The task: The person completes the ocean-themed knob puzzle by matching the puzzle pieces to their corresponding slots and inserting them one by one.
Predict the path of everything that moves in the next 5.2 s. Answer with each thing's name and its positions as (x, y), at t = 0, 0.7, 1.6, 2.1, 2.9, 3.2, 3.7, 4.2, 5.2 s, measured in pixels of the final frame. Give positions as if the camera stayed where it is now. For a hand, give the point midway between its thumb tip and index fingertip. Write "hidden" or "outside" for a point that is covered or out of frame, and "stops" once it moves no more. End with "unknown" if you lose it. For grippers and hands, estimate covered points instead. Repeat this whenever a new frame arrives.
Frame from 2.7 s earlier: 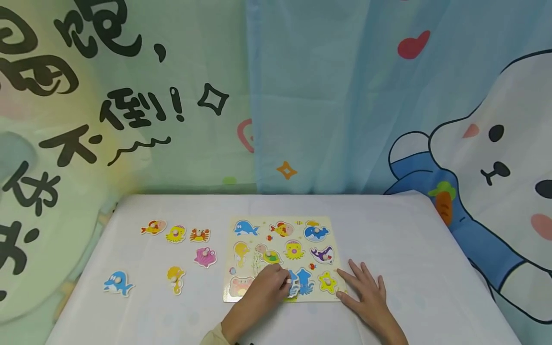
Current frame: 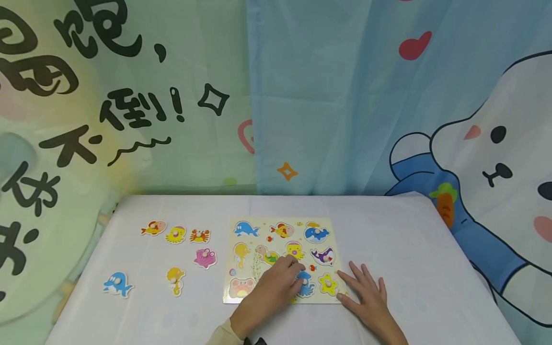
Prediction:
pink shell puzzle piece: (205, 258) (205, 258) (207, 257) (236, 258) (277, 284) (278, 283) (281, 284) stops
left hand: (313, 270) (253, 243) (219, 252) (246, 255) (282, 279) (286, 277) (292, 274) (296, 276) (295, 282)

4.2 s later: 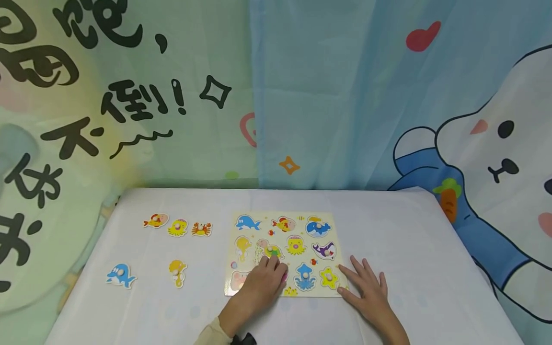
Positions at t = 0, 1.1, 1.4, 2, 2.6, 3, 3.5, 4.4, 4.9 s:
yellow seahorse puzzle piece: (178, 272) (178, 272) (178, 272) (178, 272) (178, 272) (178, 272) (180, 273) (199, 260) (217, 258)
left hand: (297, 270) (296, 276) (295, 278) (292, 271) (201, 266) (194, 270) (194, 270) (214, 261) (233, 258)

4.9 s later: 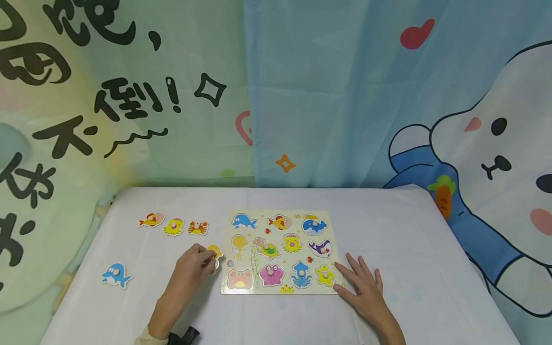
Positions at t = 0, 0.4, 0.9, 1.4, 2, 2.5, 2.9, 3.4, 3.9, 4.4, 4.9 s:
yellow seahorse puzzle piece: (213, 257) (223, 253) (239, 248) stops
left hand: (229, 257) (238, 252) (252, 246) (255, 244) (255, 245) (257, 245) (257, 245) (256, 247) (258, 245) (223, 224) (169, 217)

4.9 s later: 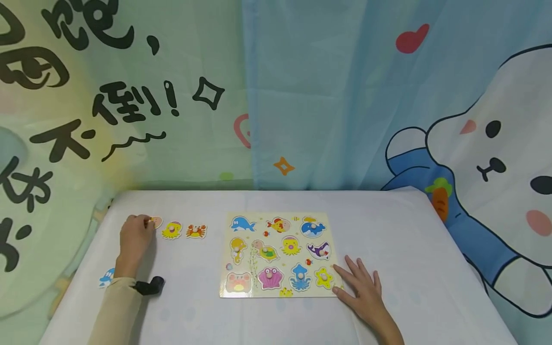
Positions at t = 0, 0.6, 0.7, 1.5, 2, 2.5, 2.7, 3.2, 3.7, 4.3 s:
red and yellow fish puzzle piece: (154, 223) (153, 223) (153, 223) (182, 215) (214, 213) (250, 221) (265, 221) (280, 224) stops
left hand: (167, 220) (168, 220) (168, 220) (197, 212) (228, 210) (263, 219) (276, 220) (290, 222) stops

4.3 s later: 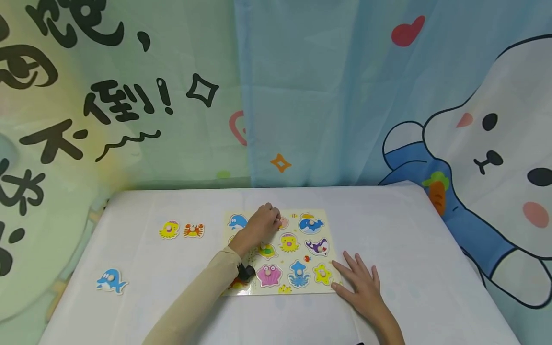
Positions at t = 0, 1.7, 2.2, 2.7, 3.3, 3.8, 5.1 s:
blue dolphin puzzle piece: (110, 281) (117, 283) (127, 279) (137, 275) (205, 243) (239, 223) (244, 223)
left hand: (292, 220) (133, 279) unknown

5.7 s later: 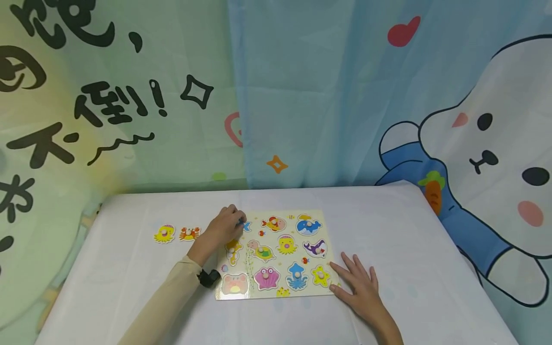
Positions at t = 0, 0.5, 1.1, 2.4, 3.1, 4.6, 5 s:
red crab puzzle piece: (190, 234) (190, 234) (193, 233) (217, 258) (234, 283) stops
left hand: (256, 222) (257, 223) (207, 230) (226, 254) (243, 278) (252, 279) (250, 271)

